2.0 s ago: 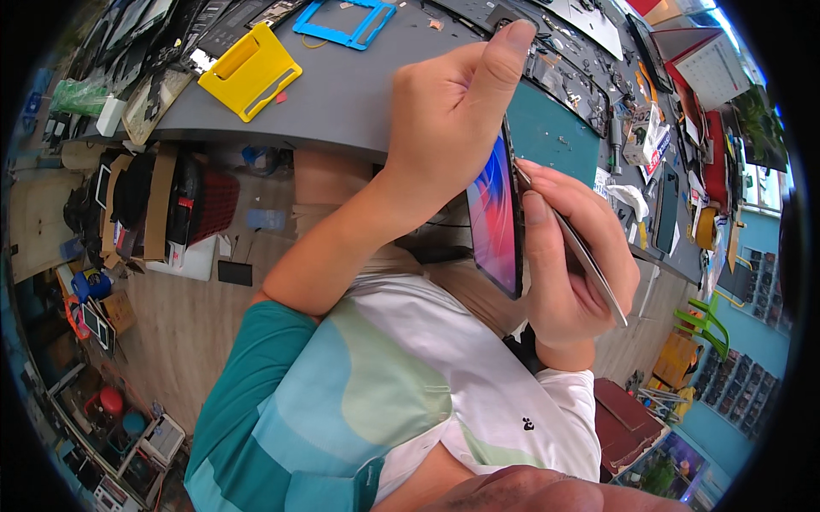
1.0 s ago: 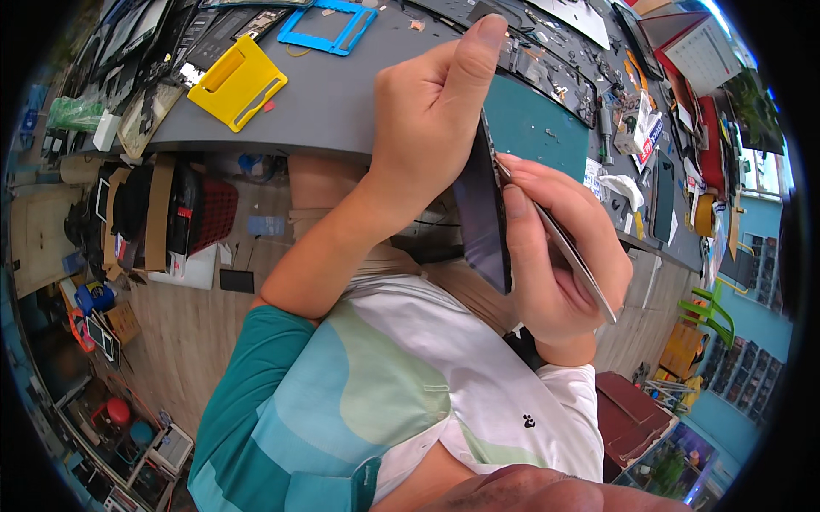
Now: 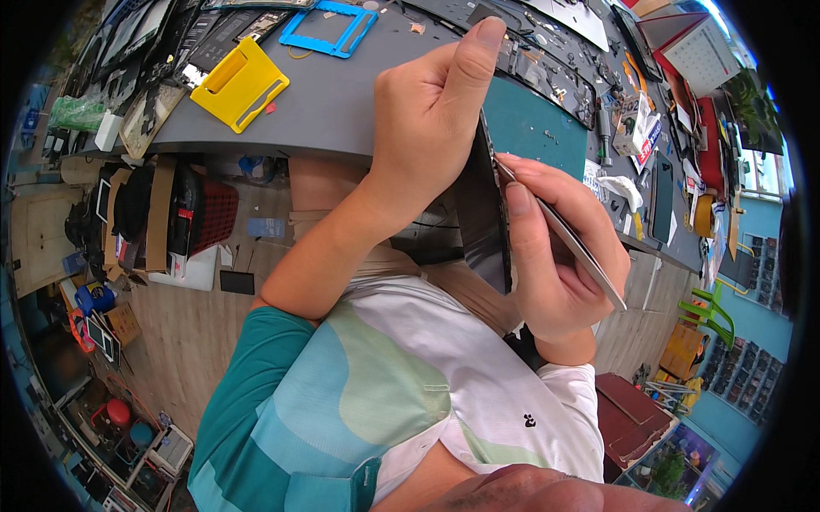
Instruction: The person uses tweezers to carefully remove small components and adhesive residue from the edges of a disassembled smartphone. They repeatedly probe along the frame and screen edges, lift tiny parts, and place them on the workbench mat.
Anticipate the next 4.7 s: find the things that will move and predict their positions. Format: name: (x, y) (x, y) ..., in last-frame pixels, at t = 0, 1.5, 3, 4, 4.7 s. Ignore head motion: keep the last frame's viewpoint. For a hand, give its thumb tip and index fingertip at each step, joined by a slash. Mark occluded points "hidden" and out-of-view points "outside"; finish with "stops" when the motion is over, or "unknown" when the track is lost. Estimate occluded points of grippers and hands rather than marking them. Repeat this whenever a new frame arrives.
disassembled smartphone: (486, 198) (450, 187) (435, 190) (450, 189) (460, 184)
metal tweezers: (568, 234) (664, 212) (644, 235) stops
left hand: (492, 34)/(462, 100) (423, 4)/(438, 95) (392, 3)/(422, 98) (403, 6)/(430, 100) (419, 13)/(436, 103)
right hand: (514, 199)/(523, 172) (648, 196)/(651, 176) (638, 231)/(639, 216) (643, 231)/(638, 214) (648, 233)/(643, 213)

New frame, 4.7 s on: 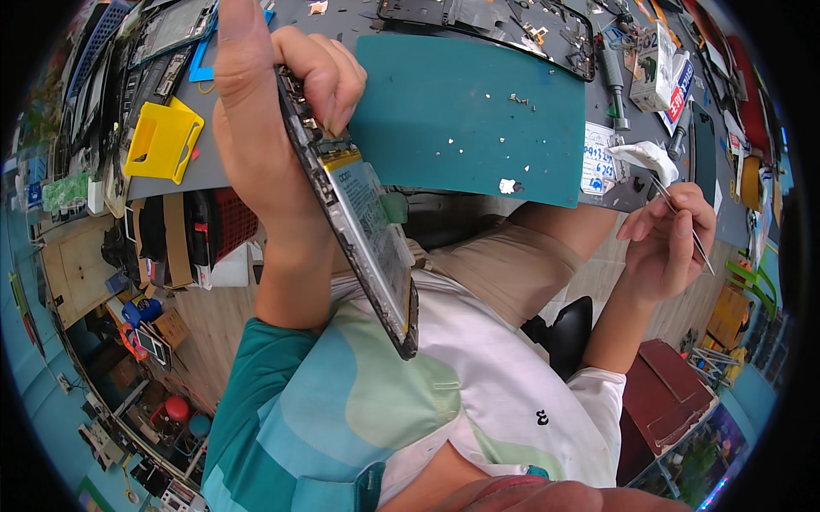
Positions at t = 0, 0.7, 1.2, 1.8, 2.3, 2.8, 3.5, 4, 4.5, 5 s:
disassembled smartphone: (354, 218) (352, 217) (350, 218) (349, 212) (356, 215) (363, 217) (399, 212) (407, 210) (417, 210) (418, 184)
metal tweezers: (683, 221) (683, 225) (679, 223) (677, 223) (686, 228) (661, 332) (587, 459) (551, 454) (557, 451) (649, 340)
right hand: (685, 220)/(678, 193) (683, 219)/(674, 191) (676, 217)/(672, 192) (663, 208)/(662, 191) (686, 222)/(668, 203) outside outside outside outside (693, 142)/(691, 122)

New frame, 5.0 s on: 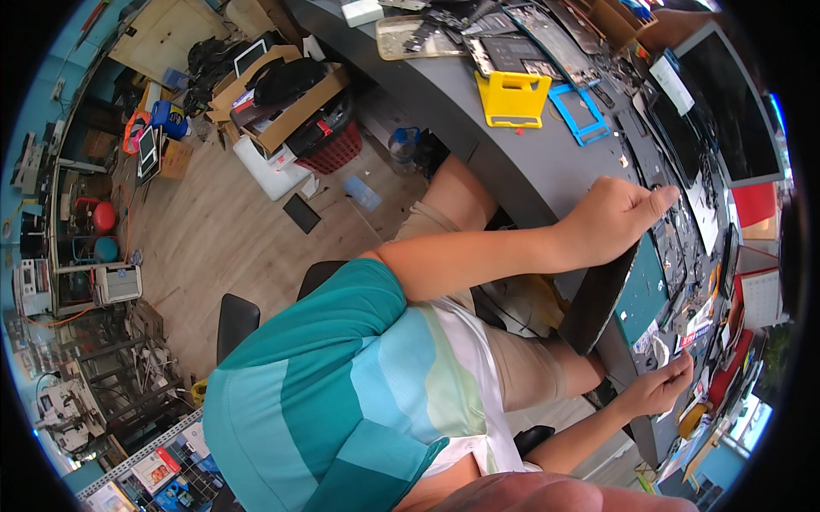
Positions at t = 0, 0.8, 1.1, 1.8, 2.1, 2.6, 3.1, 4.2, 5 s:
metal tweezers: (631, 429) (679, 381) (693, 369) (681, 383) (682, 382) (681, 373) (684, 370) (634, 373) (633, 370)
left hand: (671, 195)/(626, 233) (661, 194)/(623, 236) (652, 183)/(619, 232) (647, 165)/(614, 219) (646, 164)/(614, 218) (650, 166)/(615, 219) (648, 164)/(615, 218) (652, 165)/(618, 219) (655, 166)/(619, 221)
right hand: (686, 360)/(689, 353) (684, 365)/(700, 354) (685, 368)/(696, 359) (683, 366)/(693, 364) (683, 363)/(692, 361) (683, 367)/(690, 357) (684, 364)/(694, 354) (619, 360)/(639, 354) (616, 358)/(639, 350)

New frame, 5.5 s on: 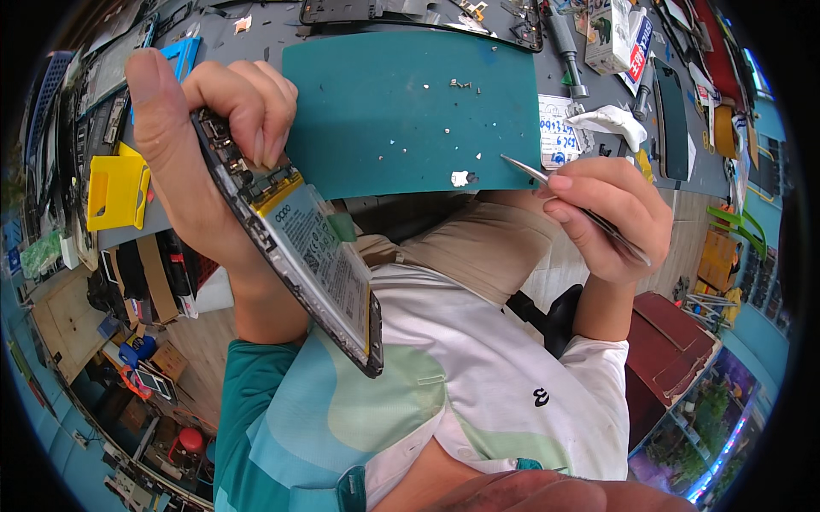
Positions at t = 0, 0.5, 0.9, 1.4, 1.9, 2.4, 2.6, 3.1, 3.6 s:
metal tweezers: (579, 207) (610, 154) (617, 153) (617, 153) (619, 154) (597, 156) (597, 157) (622, 173) (555, 145)
right hand: (542, 203)/(558, 175) (613, 148)/(594, 130) (623, 145)/(598, 126) (623, 147)/(597, 126) (624, 146)/(598, 125) (591, 150)/(576, 130) (587, 151)/(576, 133) (595, 165)/(598, 143) (526, 146)/(526, 111)

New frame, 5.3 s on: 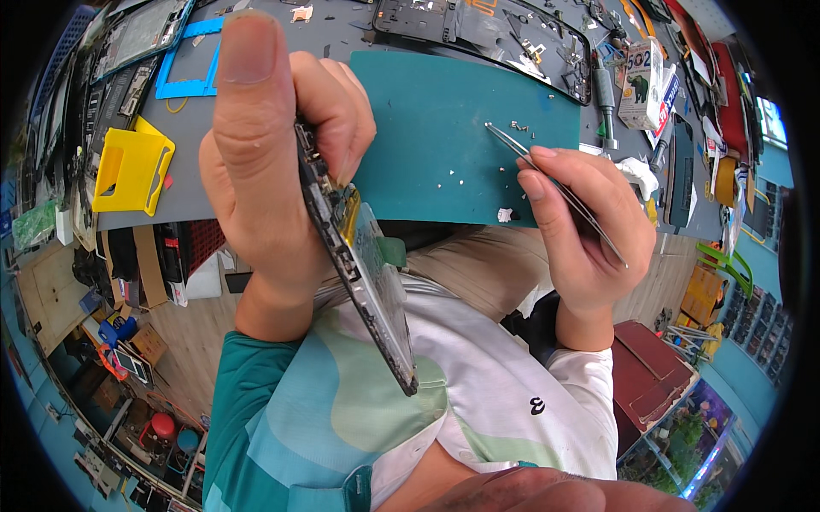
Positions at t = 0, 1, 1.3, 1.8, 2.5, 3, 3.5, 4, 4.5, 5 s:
disassembled smartphone: hidden hidden hidden hidden (357, 258) (357, 258) (356, 259) (357, 259) (365, 285) (380, 283)
metal tweezers: (560, 189) (548, 205) (538, 212) (544, 212) hidden hidden hidden (545, 210) (608, 225) (513, 268)
right hand: (533, 177)/(542, 152) (521, 186)/(531, 164) (527, 208)/(515, 181) (520, 196)/(531, 171) unknown

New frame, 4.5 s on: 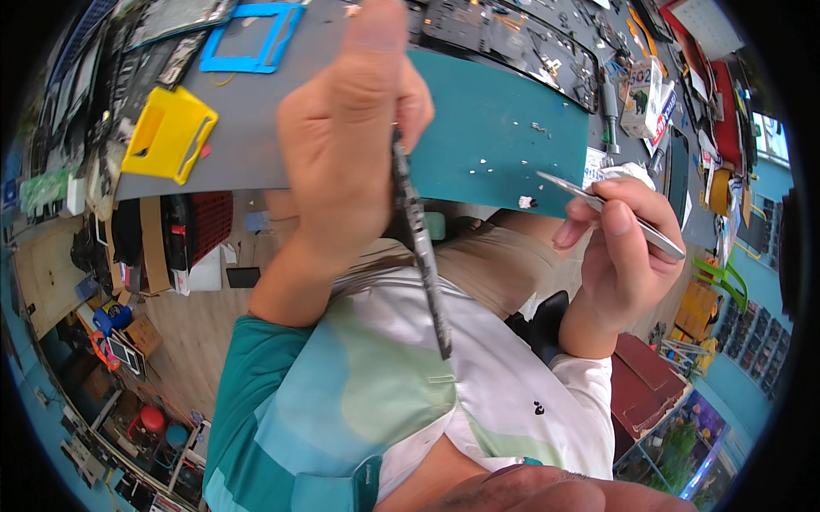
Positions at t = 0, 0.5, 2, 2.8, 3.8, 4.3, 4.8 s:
metal tweezers: (612, 211) (540, 239) (539, 229) (543, 235) (527, 288) (542, 268) (538, 220)
left hand: (330, 32)/(401, 130) (416, 33)/(422, 128) (413, 32)/(422, 130) (409, 37)/(428, 136) (417, 35)/(423, 132) (412, 37)/(429, 135) (424, 33)/(414, 132)
right hand: (604, 212)/(592, 183) (555, 229)/(529, 207) (552, 214)/(523, 204) (559, 214)/(529, 206) (507, 272)/(514, 249) (550, 261)/(538, 229) (581, 202)/(525, 191)

